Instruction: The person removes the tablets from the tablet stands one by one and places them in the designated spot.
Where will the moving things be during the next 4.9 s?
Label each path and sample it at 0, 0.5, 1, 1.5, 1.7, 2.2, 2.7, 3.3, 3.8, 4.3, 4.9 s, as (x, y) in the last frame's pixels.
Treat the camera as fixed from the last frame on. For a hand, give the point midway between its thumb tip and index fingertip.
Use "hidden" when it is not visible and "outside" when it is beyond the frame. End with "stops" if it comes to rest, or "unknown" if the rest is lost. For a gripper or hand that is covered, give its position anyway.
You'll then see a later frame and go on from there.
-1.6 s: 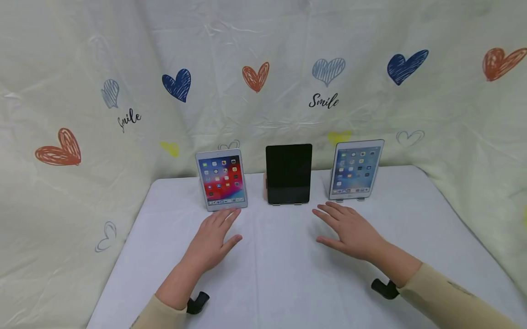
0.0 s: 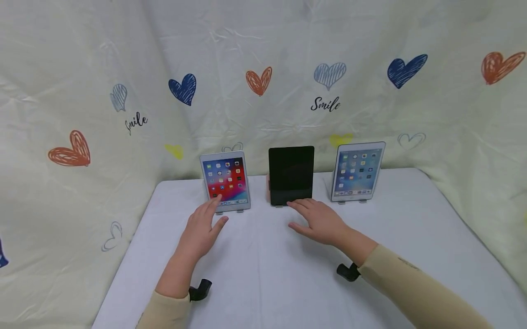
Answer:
left hand: (231, 208) (224, 205) (216, 201) unknown
right hand: (295, 216) (283, 212) (273, 208) (267, 204) (266, 201) (261, 194) (256, 189) (252, 182) stops

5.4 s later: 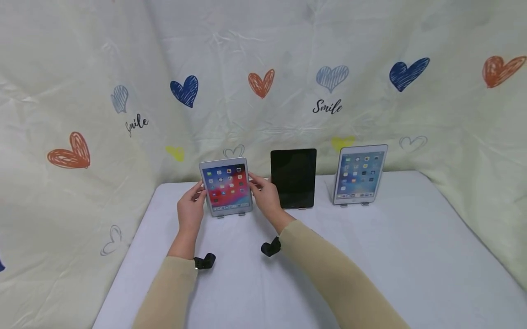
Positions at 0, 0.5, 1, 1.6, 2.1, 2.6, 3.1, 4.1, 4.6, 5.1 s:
white tablet with red and blue screen: (226, 186) (226, 187) (229, 191) (234, 203) (234, 207) (235, 217) (232, 229) (229, 249) (227, 253) (227, 253)
left hand: (210, 185) (210, 186) (212, 188) (215, 198) (215, 201) (216, 209) (214, 220) (211, 240) (210, 245) (211, 247)
right hand: (255, 178) (256, 178) (260, 180) (263, 192) (265, 196) (265, 204) (263, 214) (257, 235) (254, 240) (254, 242)

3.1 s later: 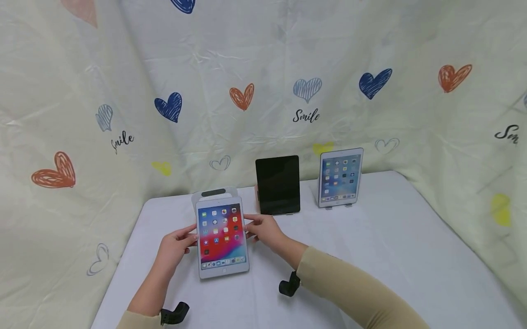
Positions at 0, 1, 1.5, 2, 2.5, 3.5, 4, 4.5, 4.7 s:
white tablet with red and blue screen: (221, 238) (219, 257) (217, 262) stops
left hand: (203, 230) (201, 250) (200, 256) stops
right hand: (250, 221) (246, 242) (244, 247) stops

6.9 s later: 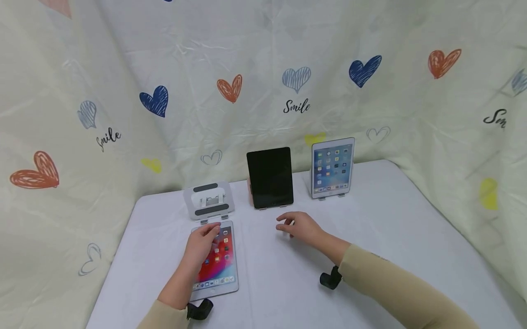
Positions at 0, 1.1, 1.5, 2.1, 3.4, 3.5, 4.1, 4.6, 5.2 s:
left hand: (226, 225) (242, 208) (249, 200) (252, 188) (256, 176) stops
right hand: (283, 226) (307, 203) (306, 197) (303, 182) (296, 168) stops

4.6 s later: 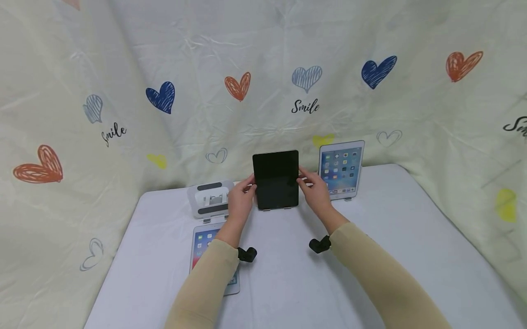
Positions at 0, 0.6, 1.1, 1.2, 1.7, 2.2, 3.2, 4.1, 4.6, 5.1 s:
black tablet: (276, 180) (276, 180) (276, 179) (276, 179) (277, 179) (276, 182) (278, 189) (280, 201) (281, 208) (282, 217)
left hand: (262, 178) (261, 178) (261, 178) (262, 177) (262, 178) (261, 180) (262, 188) (264, 197) (265, 204) (265, 211)
right hand: (305, 173) (305, 172) (305, 172) (305, 172) (306, 172) (306, 173) (307, 179) (310, 188) (310, 196) (311, 204)

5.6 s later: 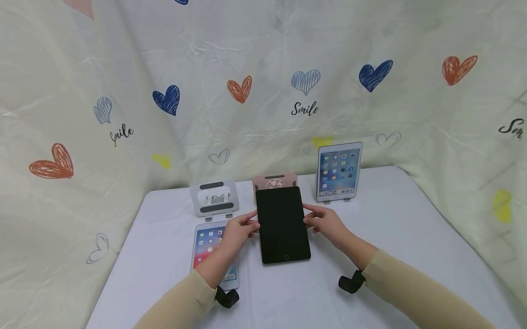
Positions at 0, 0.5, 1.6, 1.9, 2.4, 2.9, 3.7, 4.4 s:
black tablet: (282, 225) (284, 234) (285, 244) stops
left hand: (265, 217) (267, 227) (268, 238) stops
right hand: (311, 212) (312, 222) (310, 233) stops

